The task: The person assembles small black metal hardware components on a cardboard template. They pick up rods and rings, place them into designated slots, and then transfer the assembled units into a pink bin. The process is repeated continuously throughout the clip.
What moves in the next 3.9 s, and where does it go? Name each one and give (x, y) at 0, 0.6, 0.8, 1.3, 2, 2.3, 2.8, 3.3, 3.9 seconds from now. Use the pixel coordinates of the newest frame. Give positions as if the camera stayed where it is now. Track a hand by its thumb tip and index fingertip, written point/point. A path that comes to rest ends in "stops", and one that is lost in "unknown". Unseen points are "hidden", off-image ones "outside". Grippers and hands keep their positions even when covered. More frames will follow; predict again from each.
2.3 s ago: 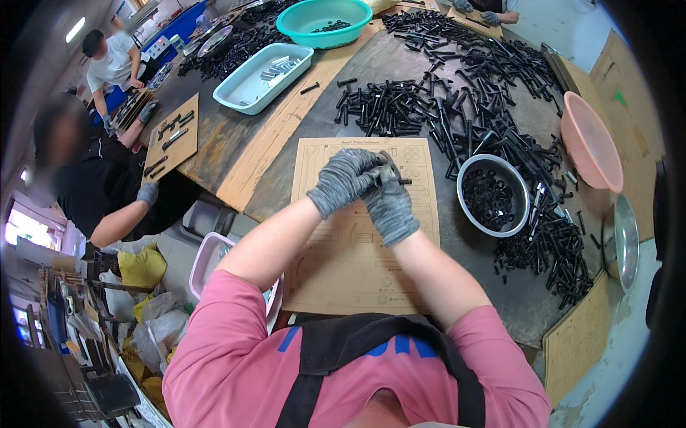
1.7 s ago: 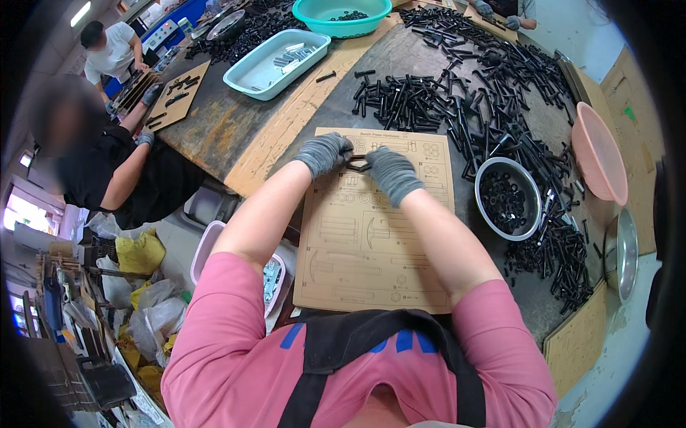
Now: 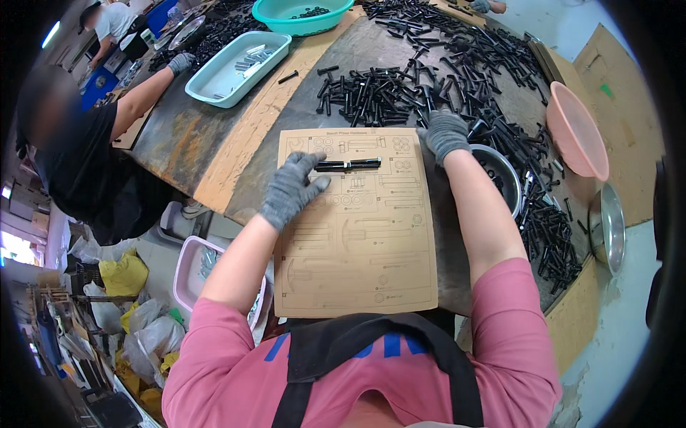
black T-shaped bolt: hidden hidden hidden (446, 93) (377, 183) (383, 227) (370, 231) stops
black T-shaped bolt: hidden hidden hidden (479, 123) (471, 240) (476, 253) (424, 254) (322, 269) (322, 275)
left hand: (326, 183)/(321, 157) (309, 217)/(305, 197) (308, 216)/(304, 197) (339, 201)/(339, 186) (381, 197)/(387, 179) (382, 232)/(384, 221) (381, 252)/(379, 233) (298, 264)/(302, 244) (290, 270)/(292, 255)
right hand: (417, 133)/(431, 119) (439, 130)/(443, 129) (446, 115)/(455, 112) (491, 98)/(481, 97) (469, 221)/(459, 202) (471, 237)/(464, 219) (431, 232)/(400, 215) (352, 272)/(352, 260) (358, 276)/(360, 263)

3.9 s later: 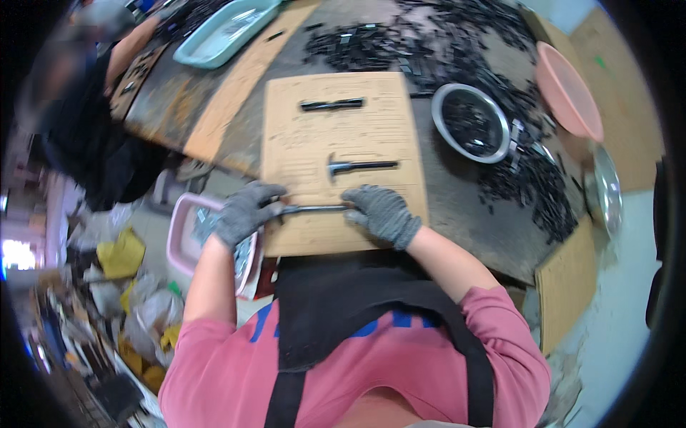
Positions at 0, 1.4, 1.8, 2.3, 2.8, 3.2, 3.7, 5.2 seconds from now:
silver metal sleeve: hidden (519, 127) (369, 145) (358, 156) stops
left hand: (278, 208)/(280, 194) (286, 164)/(284, 155) (289, 165)/(285, 156) (289, 165)/(285, 156) (276, 163)/(276, 153) (287, 163)/(287, 152) (285, 162)/(285, 153) (372, 128)/(372, 117)
right hand: (346, 213)/(348, 200) (518, 138)/(520, 125) (374, 143)/(376, 134) (371, 154)/(368, 148) (515, 186)/(527, 165) (519, 196)/(524, 176) (529, 190)/(534, 183) (403, 128)/(404, 117)

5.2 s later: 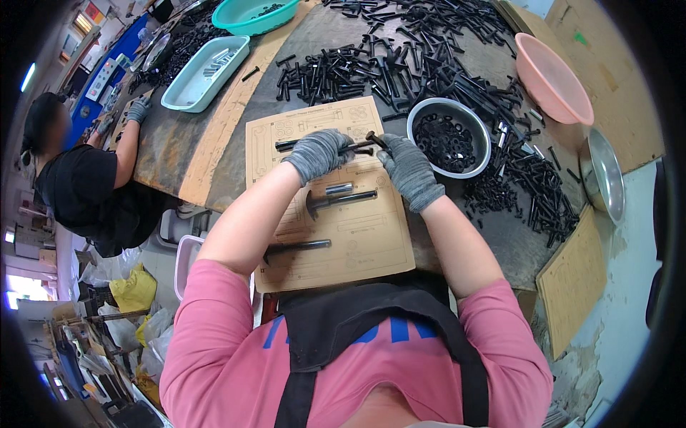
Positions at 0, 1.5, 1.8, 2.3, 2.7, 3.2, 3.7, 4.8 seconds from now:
black hex bolt: (377, 140) hidden hidden (317, 268) (304, 271) stops
left hand: (349, 159)/(348, 147) (356, 155)/(353, 142) (354, 170)/(359, 161) (325, 168)/(327, 162) (330, 169)/(330, 162) (327, 169)/(328, 163) (393, 186)/(399, 173) (431, 208)/(434, 198)
right hand: (378, 155)/(379, 143) (407, 216)/(407, 205) (415, 209)/(415, 207) (322, 268)/(324, 258) (318, 273)/(320, 263) (318, 271)/(320, 261) (482, 224)/(487, 216) (482, 212)/(483, 205)

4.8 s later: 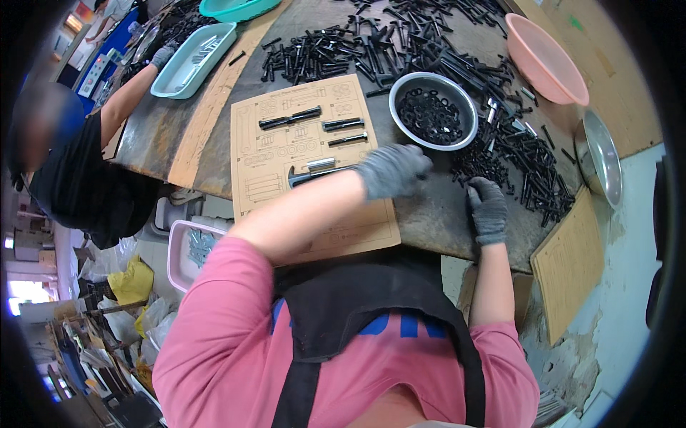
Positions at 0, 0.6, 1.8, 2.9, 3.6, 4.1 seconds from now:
left hand: (417, 183)/(420, 172) (304, 131)/(323, 111) (311, 142)/(306, 130) (351, 150)/(348, 136) (445, 177)/(448, 173) (428, 192)/(427, 182)
right hand: (472, 189)/(473, 181) (348, 146)/(347, 139) (320, 125)/(321, 125) (459, 182)/(458, 169) (471, 186)/(475, 176) (473, 190)/(473, 182)

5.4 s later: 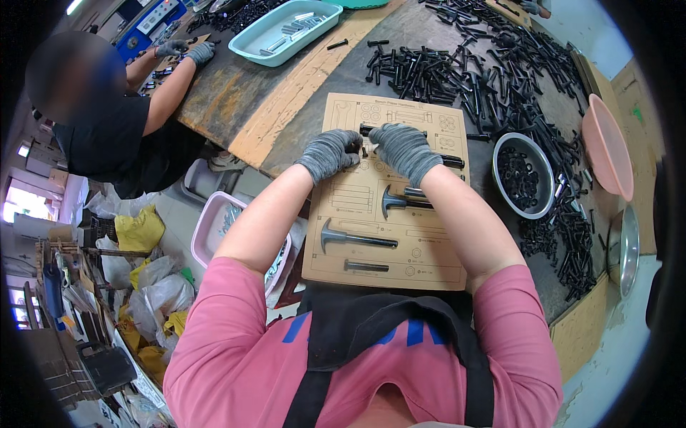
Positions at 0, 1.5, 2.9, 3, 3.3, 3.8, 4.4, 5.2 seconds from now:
bunch of black washers: hidden hidden hidden hidden hidden hidden (518, 163) (375, 102)
left hand: (356, 160)/(358, 144) (364, 157)/(362, 144) (315, 183)/(313, 169) (317, 184)/(315, 169) (319, 187)/(317, 173) (344, 187)/(344, 172) (348, 173)/(346, 161) (371, 99)/(377, 94)
right hand: (383, 149)/(375, 138) (377, 141)/(381, 140) (511, 187)/(516, 172) (508, 186)/(513, 172) (504, 179)/(504, 169) (502, 178)/(504, 164) (513, 166)/(512, 157) (379, 97)/(375, 92)

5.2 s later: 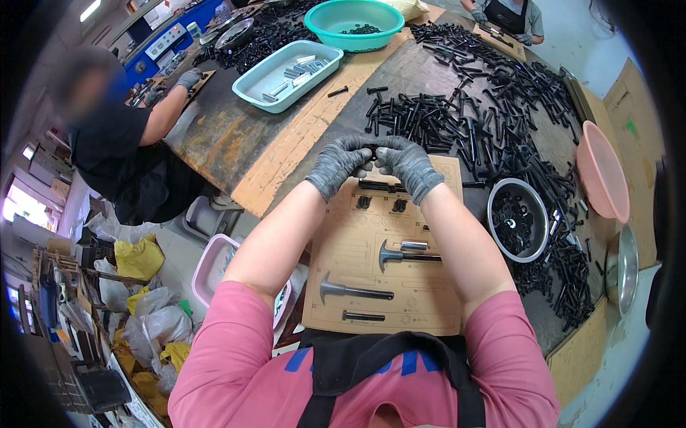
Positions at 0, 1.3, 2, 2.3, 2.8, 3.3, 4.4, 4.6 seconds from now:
flat silver wrench: hidden hidden hidden hidden hidden hidden (244, 279) (231, 258)
left hand: (369, 152)/(375, 147) (362, 167)/(364, 160) (366, 168)/(365, 162) (325, 159)/(324, 150) (248, 288)/(241, 283) (265, 278)/(240, 264) (253, 283)/(247, 279) (247, 270)/(247, 262)
right hand: (377, 151)/(374, 144) (392, 171)/(377, 167) (405, 163)/(392, 157) (507, 198)/(504, 188) (502, 205)/(503, 194) (474, 221)/(472, 211) (422, 247)/(417, 238) (370, 264)/(365, 250)

